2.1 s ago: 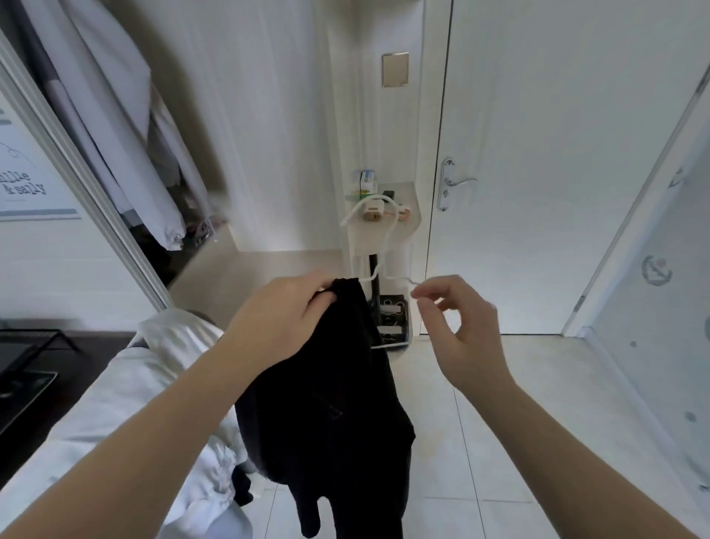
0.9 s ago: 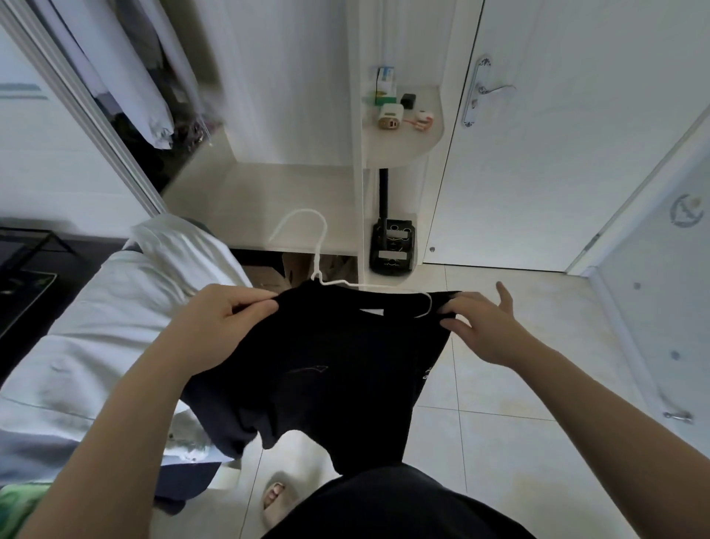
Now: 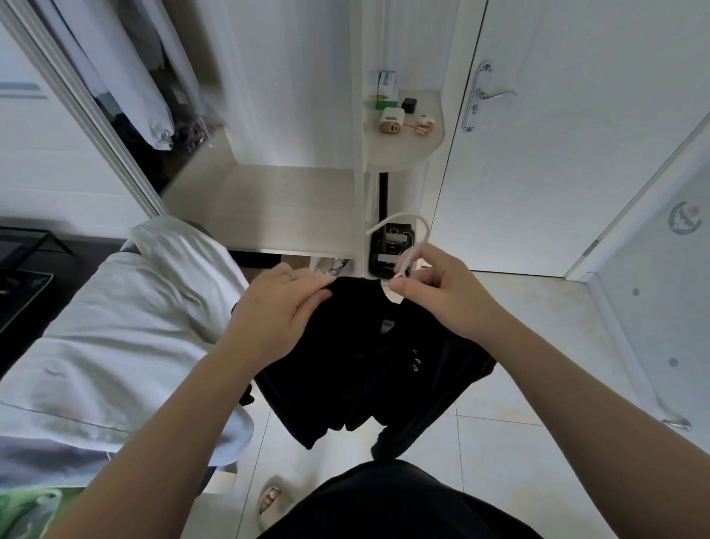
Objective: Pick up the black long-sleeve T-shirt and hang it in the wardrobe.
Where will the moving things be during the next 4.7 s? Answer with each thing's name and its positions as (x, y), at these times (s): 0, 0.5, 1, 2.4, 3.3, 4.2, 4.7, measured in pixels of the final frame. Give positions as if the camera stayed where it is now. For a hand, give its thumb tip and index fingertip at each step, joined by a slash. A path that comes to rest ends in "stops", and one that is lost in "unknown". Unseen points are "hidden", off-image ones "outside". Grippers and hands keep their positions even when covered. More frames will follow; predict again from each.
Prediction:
black long-sleeve T-shirt: (361, 356) (378, 381) (375, 370) (345, 363) (341, 352) (327, 364) (331, 360)
white wire hanger: (399, 278) (404, 275) (393, 279) (351, 252) (329, 256) (318, 255) (319, 258)
left hand: (324, 288)/(333, 281) (285, 280)/(300, 272) (299, 284)/(309, 279) (259, 268)/(263, 266) (243, 274)/(249, 274) (231, 270)/(237, 268) (231, 272)/(233, 269)
right hand: (390, 280)/(401, 282) (393, 272)/(406, 299) (394, 284)/(395, 297) (469, 238)/(469, 259) (428, 301)/(432, 315) (448, 324)/(434, 331) (447, 335)/(447, 341)

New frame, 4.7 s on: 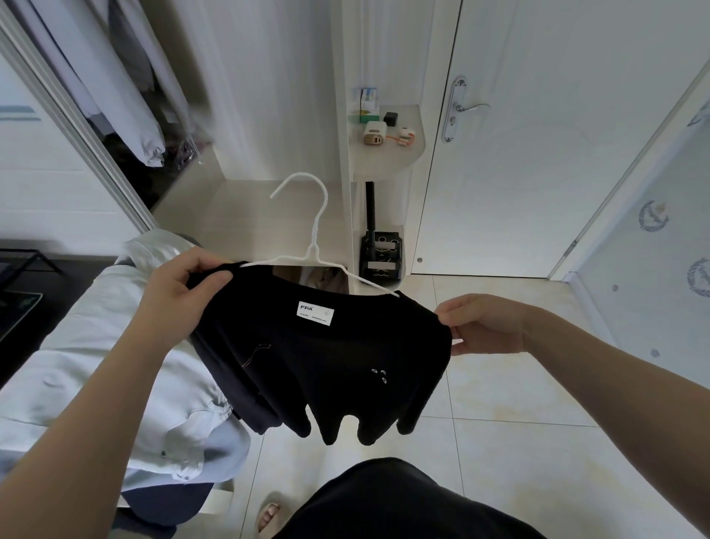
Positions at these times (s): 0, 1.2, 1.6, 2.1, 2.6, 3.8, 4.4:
black long-sleeve T-shirt: (327, 353) (339, 366) (330, 325) (356, 320) (383, 341) (338, 273) (254, 111)
white wire hanger: (313, 258) (350, 275) (346, 233) (378, 202) (423, 191) (340, 138) outside
left hand: (229, 275)/(232, 271) (254, 282)/(263, 274) (257, 262)/(262, 257) (272, 221)/(284, 218) (238, 247)/(242, 230) (231, 154)/(240, 152) outside
right hand: (435, 324)/(436, 331) (451, 294)/(431, 299) (406, 265)/(405, 259) (372, 210)/(383, 232) (410, 187)/(417, 216) (429, 194)/(426, 213) outside

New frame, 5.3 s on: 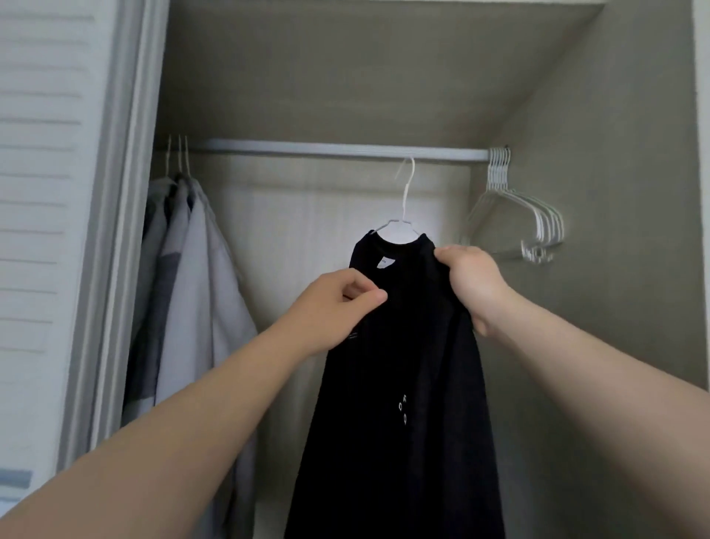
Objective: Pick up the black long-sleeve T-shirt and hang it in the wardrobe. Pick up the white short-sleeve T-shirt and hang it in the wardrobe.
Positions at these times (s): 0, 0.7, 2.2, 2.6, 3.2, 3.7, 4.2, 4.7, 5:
black long-sleeve T-shirt: (399, 400) (341, 308) (221, 318) (224, 329) (272, 298) hidden hidden hidden hidden
white wire hanger: (402, 220) (352, 168) (216, 179) (220, 182) (267, 132) hidden hidden hidden hidden
left hand: (383, 293)/(380, 297) (324, 289)/(327, 284) (197, 266)/(203, 265) (196, 272)/(196, 262) unknown
right hand: (437, 262)/(429, 272) (350, 189)/(348, 194) (203, 203)/(205, 213) (213, 209)/(221, 199) unknown

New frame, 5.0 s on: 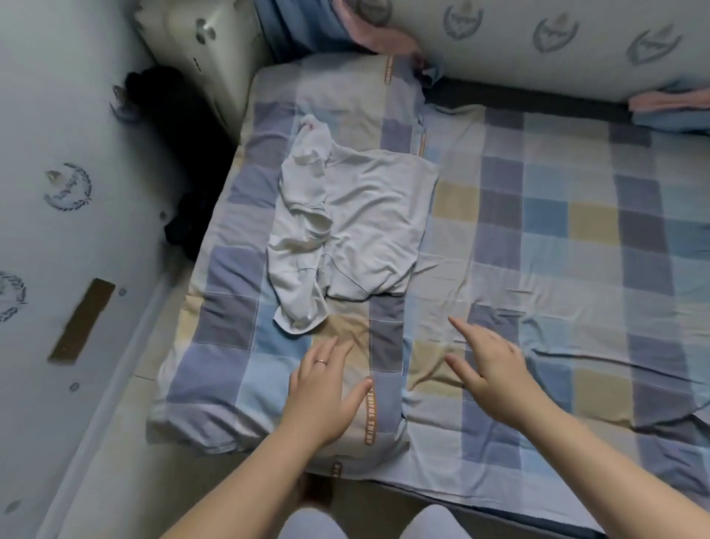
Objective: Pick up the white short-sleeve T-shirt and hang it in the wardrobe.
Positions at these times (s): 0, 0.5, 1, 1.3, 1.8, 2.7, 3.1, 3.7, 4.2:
white T-shirt with red lettering: (349, 222) (342, 241) (347, 241) (366, 256) (389, 334) (419, 383) (452, 421) (459, 430) (459, 399)
left hand: (367, 378)/(351, 338) (382, 309)/(394, 287) (386, 283)/(383, 294) (385, 303)/(386, 316) (363, 304)/(365, 326) (386, 220)/(409, 240) (561, 355)/(511, 318) (486, 333)/(506, 334) (464, 267)/(464, 253)
right hand: (449, 355)/(451, 316) (403, 295)/(408, 268) (401, 299)/(399, 285) (397, 311)/(397, 307) (431, 322)/(434, 329) (577, 382)/(566, 402) (605, 306)/(596, 329) (526, 417)/(523, 369) (543, 386)/(561, 432)

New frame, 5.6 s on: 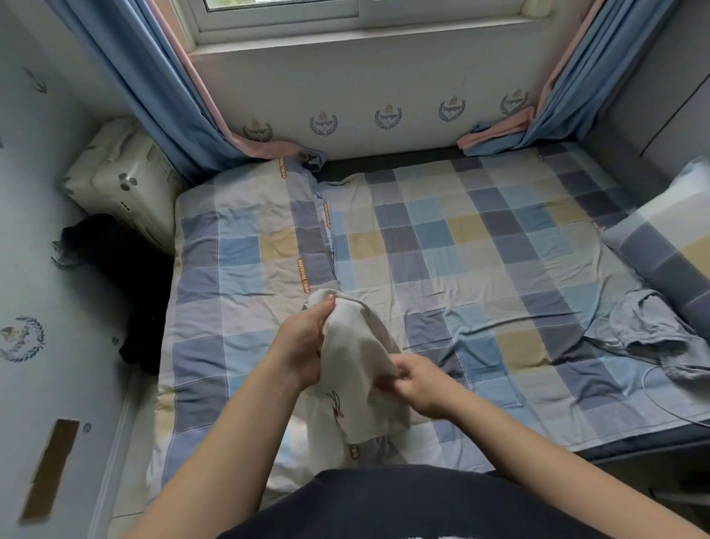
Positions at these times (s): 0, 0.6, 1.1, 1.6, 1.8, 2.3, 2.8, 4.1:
white T-shirt with red lettering: (353, 378) (392, 359) (386, 333) (353, 404) (357, 404) (398, 370) (318, 390) hidden
left hand: (335, 298)/(349, 306) (376, 331)/(371, 330) (344, 333)/(346, 343) (362, 308)/(372, 320) (365, 334)/(365, 321) (308, 346)/(327, 331) (319, 323)/(331, 336) unknown
right hand: (377, 381)/(380, 382) (400, 281)/(384, 285) (433, 264)/(417, 260) (366, 366)/(360, 319) (379, 342)/(369, 344) (456, 312)/(454, 310) (351, 358)/(353, 357) unknown

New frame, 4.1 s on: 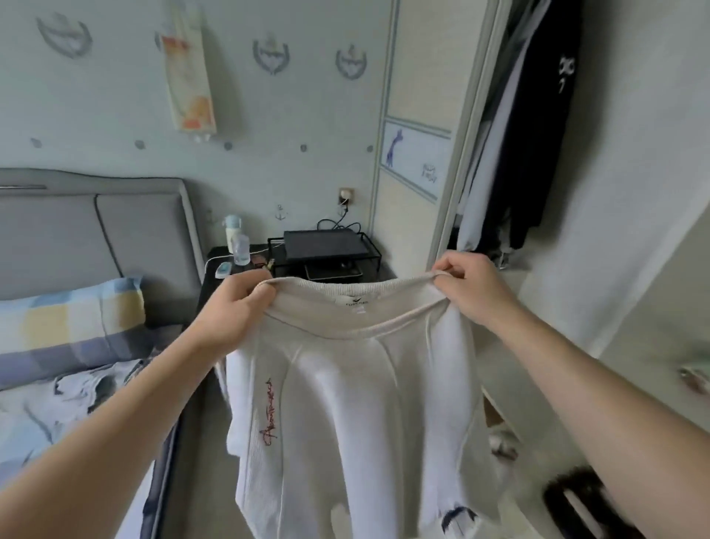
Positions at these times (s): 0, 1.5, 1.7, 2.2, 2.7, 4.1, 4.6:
white T-shirt with red lettering: (361, 406) (623, 49) (636, 50) (649, 49) (611, 46) (437, 290) (345, 375)
white wire hanger: hidden hidden hidden outside outside (490, 280) (443, 379)
left hand: (272, 287)/(269, 304) outside outside outside outside (529, 168)/(497, 183) (458, 316)/(433, 316)
right hand: (436, 281)/(432, 283) outside outside outside outside (494, 250)/(476, 254) (450, 342)/(418, 346)

